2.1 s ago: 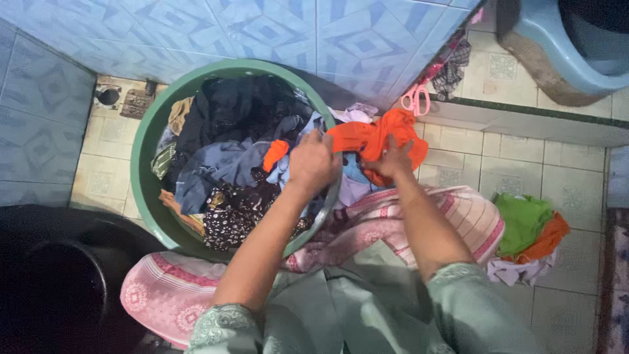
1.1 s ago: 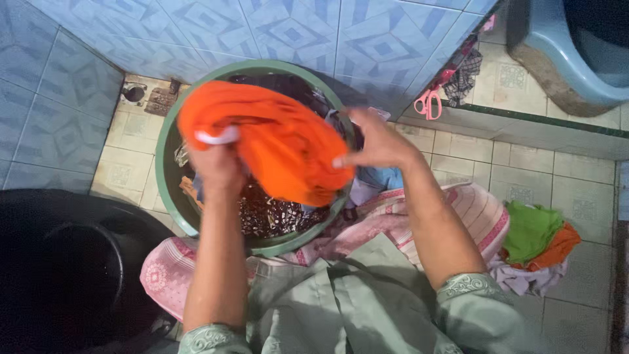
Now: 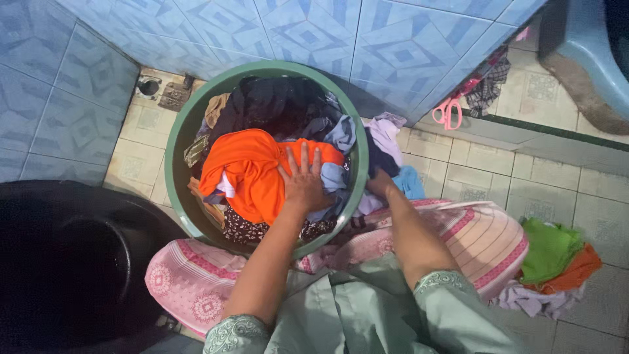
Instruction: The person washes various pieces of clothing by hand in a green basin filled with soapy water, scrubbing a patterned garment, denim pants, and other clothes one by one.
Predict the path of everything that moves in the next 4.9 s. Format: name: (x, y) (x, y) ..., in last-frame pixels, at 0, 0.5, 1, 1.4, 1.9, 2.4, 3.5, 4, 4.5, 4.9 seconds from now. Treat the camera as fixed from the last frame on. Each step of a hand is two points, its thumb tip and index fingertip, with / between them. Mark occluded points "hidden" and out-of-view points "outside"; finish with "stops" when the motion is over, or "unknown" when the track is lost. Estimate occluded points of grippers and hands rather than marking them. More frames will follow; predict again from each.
orange garment: (258, 172) (216, 179) stops
navy and light blue garment: (391, 169) (373, 127) (250, 142) (272, 171) (248, 180) stops
pale lavender shirt: (386, 133) (386, 133) (386, 133) (382, 155) (364, 162) (277, 176) (278, 153) (278, 143) (292, 144) (282, 141)
left hand: (334, 201)/(315, 147) (363, 180)/(316, 110) (230, 129)/(204, 103) (297, 184)/(265, 146) (320, 190)/(270, 129) (239, 158)/(225, 139) (288, 178)/(260, 137) (319, 156)/(297, 128) (319, 155)/(291, 125) (329, 148)/(320, 122)
right hand: (358, 179)/(373, 166) (391, 134)/(385, 120) (392, 115)/(388, 116) (363, 176)/(369, 177) (351, 145)/(345, 128) (321, 196)/(325, 139) (295, 183)/(305, 131) (310, 171)/(312, 127) (353, 215)/(364, 198) (311, 182)/(314, 160)

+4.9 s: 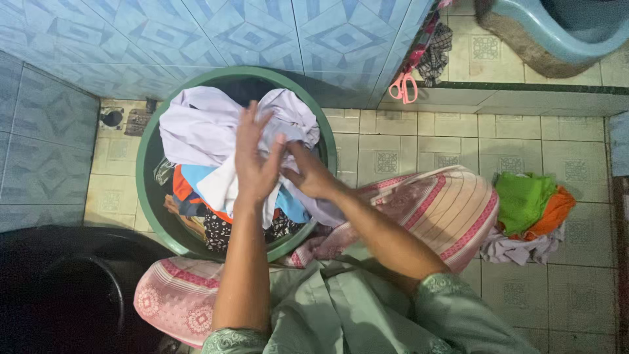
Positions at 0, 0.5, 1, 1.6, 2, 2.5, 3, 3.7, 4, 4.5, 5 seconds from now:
bundle of green, orange and white clothes: (528, 215) (528, 215) (528, 215) (528, 215) (528, 215) (528, 215) (553, 227) (491, 202) (526, 155) (539, 97) (274, 191)
left hand: (283, 138)/(272, 115) (314, 197)/(306, 177) (258, 155)/(247, 136) (313, 160)/(308, 135) (441, 155)/(439, 109) (545, 217)/(576, 174) (498, 241)/(527, 197) (464, 219)/(496, 178) (500, 197)/(508, 127) (407, 101)/(403, 88) (215, 214)/(194, 186)
right hand: (281, 176)/(280, 153) (336, 203)/(345, 186) (309, 154)/(313, 149) (335, 162)/(331, 128) (444, 156)/(473, 111) (545, 207)/(619, 173) (518, 216)/(575, 209) (461, 207)/(472, 204) (502, 178)/(512, 164) (534, 146)/(588, 104) (344, 242)/(327, 190)

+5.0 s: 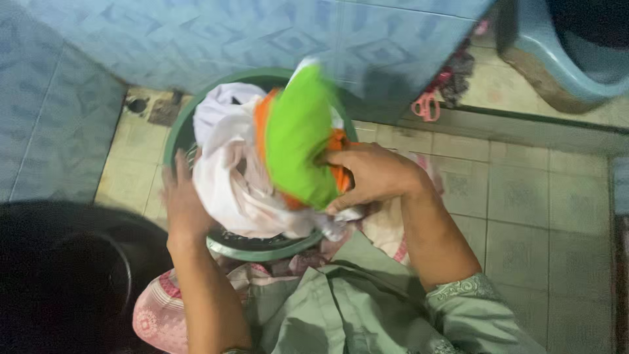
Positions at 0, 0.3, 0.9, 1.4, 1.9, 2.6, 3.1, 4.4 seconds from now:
pale lavender shirt: (224, 108) (224, 108) (224, 108) (305, 205) (250, 173) (261, 213) (242, 199) (213, 183)
bundle of green, orange and white clothes: (280, 152) (271, 186) (278, 222) (391, 182) (304, 199) (300, 189) stops
dark navy garment: (268, 78) (268, 78) (268, 78) (268, 78) (268, 78) (268, 78) (268, 78) (260, 132)
left hand: (220, 180)/(202, 151) (273, 235)/(235, 183) (271, 230)/(262, 223) (288, 201)/(284, 192) (212, 218)/(209, 218) (263, 233)/(263, 220) (267, 203)/(262, 201) (251, 120)/(237, 111)
right hand: (339, 212)/(327, 166) (306, 204)/(299, 167) (294, 229)/(290, 222) (285, 239)/(280, 229) (282, 219)/(282, 209) (285, 240)/(286, 234) (258, 243)/(259, 235) (270, 112)/(274, 105)

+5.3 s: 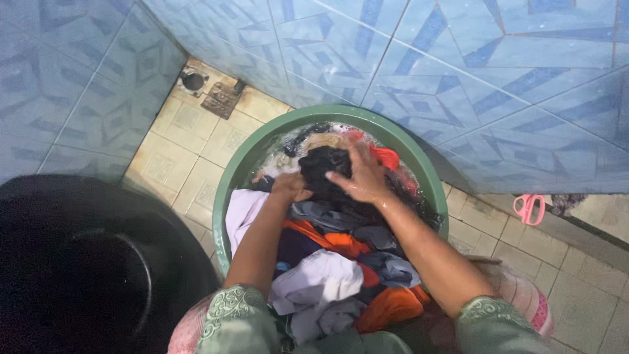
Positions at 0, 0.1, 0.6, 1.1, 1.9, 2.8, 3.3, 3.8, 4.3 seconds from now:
navy and light blue garment: (295, 248) (295, 248) (295, 248) (295, 248) (295, 248) (324, 221) (333, 233) (336, 244) (341, 245)
pale lavender shirt: (290, 261) (290, 261) (290, 261) (255, 230) (287, 246) (273, 240) (272, 242) (272, 242) (276, 245)
dark navy garment: (329, 172) (337, 177) (320, 168) (325, 157) (401, 199) (366, 198) (366, 198) (366, 198) (339, 170)
left hand: (313, 195)/(302, 180) (315, 192)/(305, 179) (308, 183)/(288, 159) (334, 234)/(284, 192) (320, 211)/(315, 183) (347, 290)/(329, 236) (357, 263)/(342, 246) (361, 264)/(362, 246) (310, 245)/(270, 202)
right hand: (330, 173)/(346, 137) (329, 190)/(335, 159) (316, 165)/(326, 145) (326, 144)/(338, 130) (316, 165)/(317, 151) (349, 267)/(353, 235) (352, 272)/(356, 260) (370, 264)/(374, 255) (367, 204)/(384, 190)

